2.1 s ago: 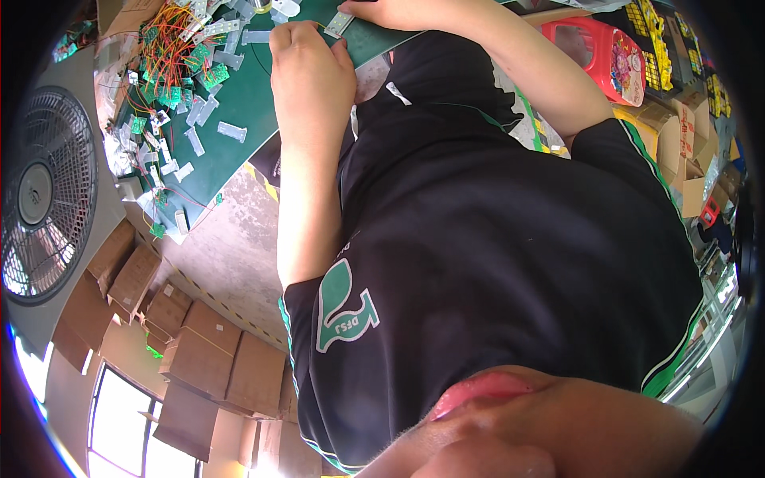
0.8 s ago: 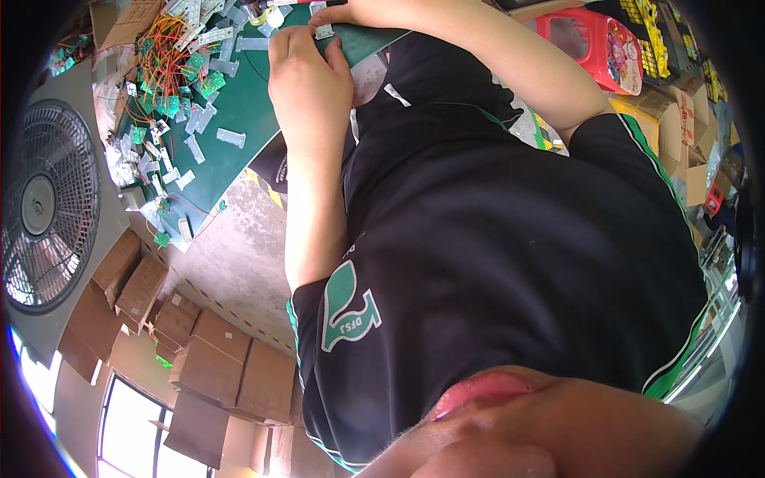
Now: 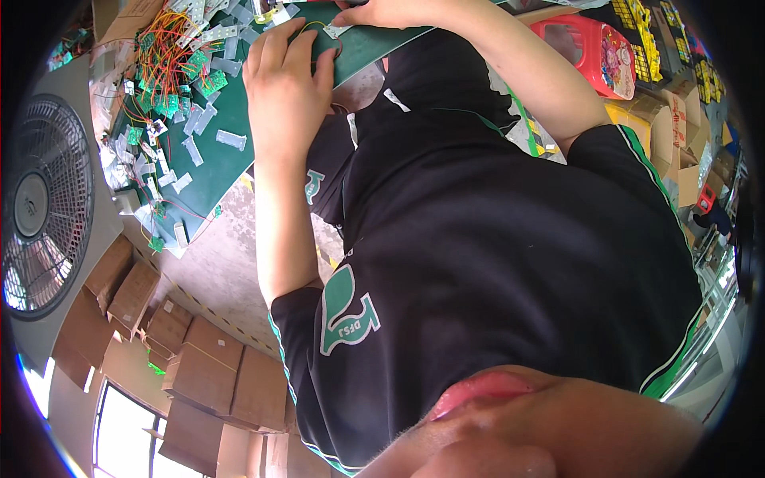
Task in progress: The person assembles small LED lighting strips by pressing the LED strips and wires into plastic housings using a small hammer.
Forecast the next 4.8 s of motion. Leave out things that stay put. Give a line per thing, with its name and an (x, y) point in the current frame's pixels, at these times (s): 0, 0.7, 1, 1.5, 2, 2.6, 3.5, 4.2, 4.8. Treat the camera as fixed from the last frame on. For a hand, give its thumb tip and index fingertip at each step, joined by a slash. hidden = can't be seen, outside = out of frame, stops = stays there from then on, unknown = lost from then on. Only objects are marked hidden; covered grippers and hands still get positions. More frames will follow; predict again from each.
small hammer with red and black handle: (313, 1) outside outside outside hidden hidden (328, 3) outside outside
white plastic housing with LED strip: (337, 29) (337, 31) (340, 31) (345, 24) stops
left hand: (326, 51)/(314, 30) (334, 82)/(341, 43) (350, 92)/(346, 43) (350, 89)/(345, 44) (354, 84)/(347, 39) (352, 78)/(350, 37) stops
right hand: (344, 22)/(360, 3) (345, 22)/(358, 4) (346, 23)/(359, 5) (353, 9)/outside outside outside (357, 20)/(362, 19) (351, 18)/(354, 5) (348, 22)/outside

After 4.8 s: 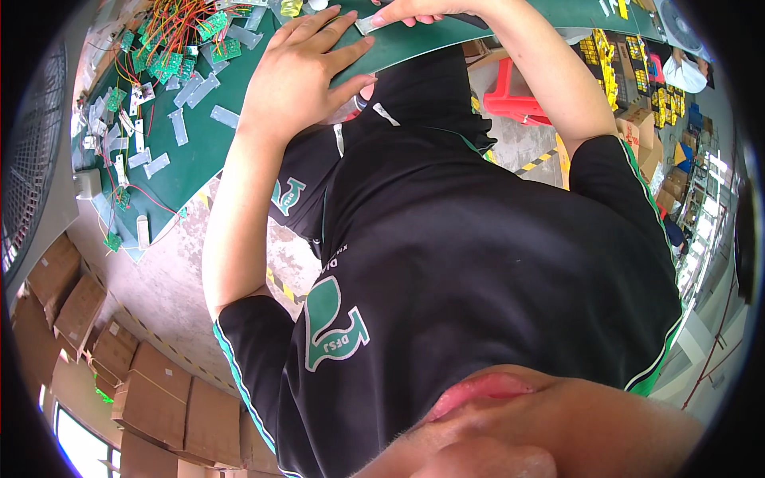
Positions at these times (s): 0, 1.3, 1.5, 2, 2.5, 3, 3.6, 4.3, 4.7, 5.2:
small hammer with red and black handle: (380, 1) hidden hidden hidden hidden hidden hidden (431, 9) (428, 37) (430, 18)
right hand: (373, 24)/(387, 6) (381, 15)/(399, 14) (382, 18)/(397, 11) (377, 17)/(385, 14) (379, 15)/(389, 14) (379, 16)/(395, 13) (378, 20)/(395, 9) (436, 22)/(431, 24) (440, 63)/(439, 41) (420, 34)/(428, 11)

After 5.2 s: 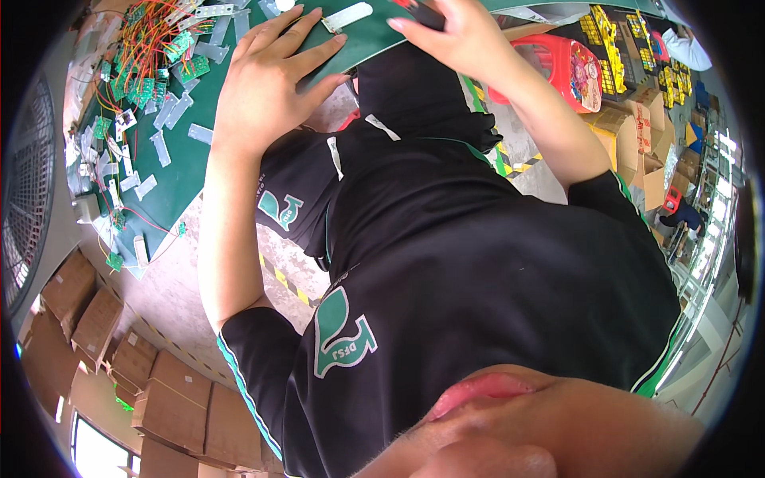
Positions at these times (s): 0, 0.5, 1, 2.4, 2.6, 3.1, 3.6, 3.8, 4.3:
small hammer with red and black handle: (405, 4) (362, 11) hidden (434, 19) (410, 21) (453, 25) (413, 5) (413, 3) (403, 1)
white plastic housing with LED strip: (347, 17) (342, 19) (342, 19) (342, 19) (336, 20) (344, 20) (349, 47) outside hidden
left hand: (339, 73)/(349, 35) (340, 73)/(348, 34) (340, 72)/(349, 33) (337, 75)/(347, 34) (330, 79)/(339, 35) (346, 73)/(344, 46) (336, 71)/(339, 51) (271, 13)/(270, 3) unknown
right hand: (396, 21)/outside (351, 22)/(365, 7) (350, 24)/(357, 8) (428, 34)/(431, 16) (419, 35)/(421, 16) (461, 46)/(452, 36) (425, 20)/(409, 24) (424, 17)/(410, 25) (413, 16)/(405, 29)

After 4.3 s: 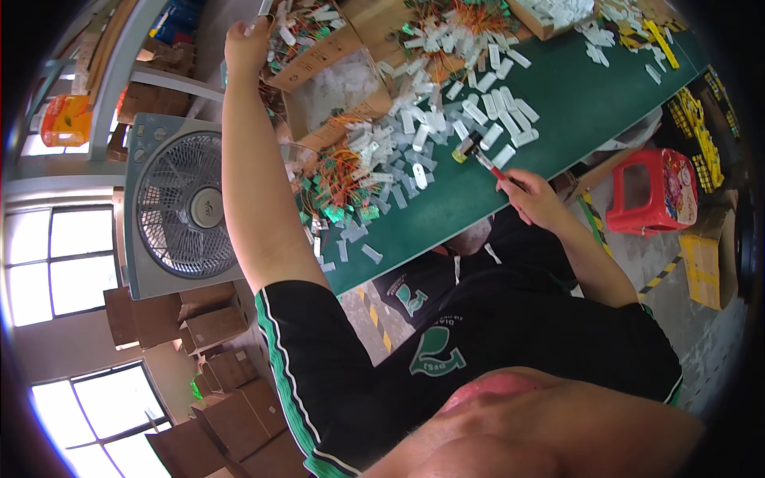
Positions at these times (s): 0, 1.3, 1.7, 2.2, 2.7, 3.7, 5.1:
small hammer with red and black handle: (497, 172) (515, 162) stops
empty white plastic housing: hidden (466, 109) (420, 171) (437, 196) stops
left hand: (257, 23)/(244, 25) (456, 118)/(453, 111) (439, 192)/(426, 190) (406, 182)/(404, 175) (371, 140)/(367, 132) (402, 107)/(392, 109) (348, 190)/(337, 173)
right hand: (503, 185)/(500, 194) (527, 171)/(509, 187) (522, 176)/(509, 187) stops

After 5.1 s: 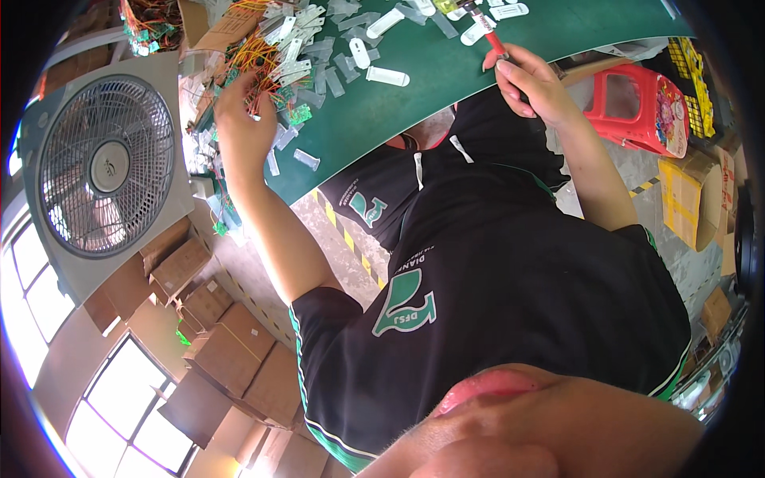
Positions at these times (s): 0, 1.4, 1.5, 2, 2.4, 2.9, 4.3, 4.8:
small hammer with red and black handle: (494, 42) (432, 37) (464, 36) (469, 20) (467, 25) (472, 32) (405, 44) (390, 47)
white LED strip: hidden hidden hidden hidden (291, 34) (181, 1) (394, 100) (386, 101)
left hand: (267, 89)/(250, 71) (189, 66)/(181, 58) (225, 11)/outside (316, 6)/outside (295, 41)/(307, 34) (160, 36)/(176, 30) (374, 112)/(374, 115) (369, 113)/(368, 105)
right hand: (502, 63)/(486, 67) (461, 57)/(452, 63) (461, 55)/(453, 65) (458, 37)/(464, 54) (461, 43)/(462, 60) (469, 51)/(474, 69) (403, 81)/(409, 90) (391, 85)/(400, 94)

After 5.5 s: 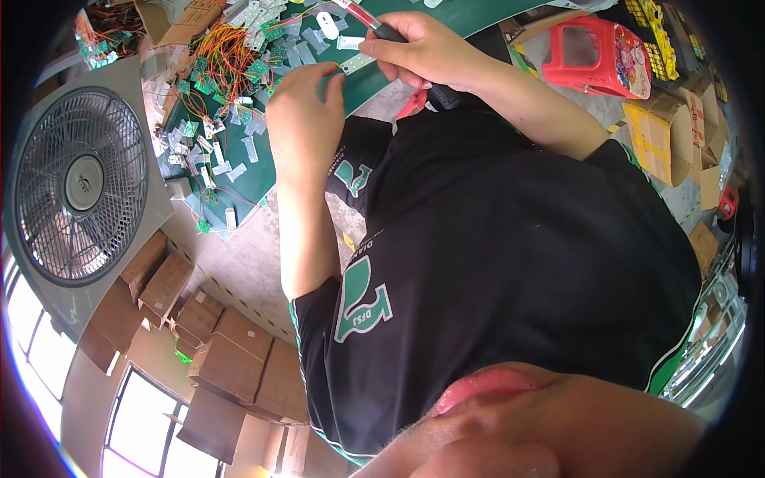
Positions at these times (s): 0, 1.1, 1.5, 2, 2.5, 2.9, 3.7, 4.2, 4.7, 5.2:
small hammer with red and black handle: (362, 16) (382, 25) (380, 30) (375, 30) (370, 20) (368, 21) (369, 21) (372, 29) (370, 27) (378, 26)
white LED strip: (356, 62) (358, 45) (363, 56) hidden hidden hidden hidden hidden hidden hidden
small green circuit board with wires: hidden (328, 80) (304, 95) (186, 234) (178, 211) hidden hidden hidden hidden hidden
left hand: (338, 77)/(332, 66) (343, 87)/(336, 61) (316, 97)/(314, 81) (139, 256)/(158, 253) (165, 211)/(170, 208) (175, 198)/(165, 191) (220, 80)/(210, 85) (250, 97)/(245, 75) (230, 35)/(217, 34) (187, 200)/(177, 202)
right hand: (361, 49)/(371, 57) (371, 43)/(387, 51) (373, 49)/(392, 58) (374, 42)/(386, 58) (379, 34)/(387, 48) (382, 37)/(387, 50) (378, 41)/(386, 55) (382, 48)/(388, 61) (381, 52)/(388, 63) (390, 44)/(394, 55)

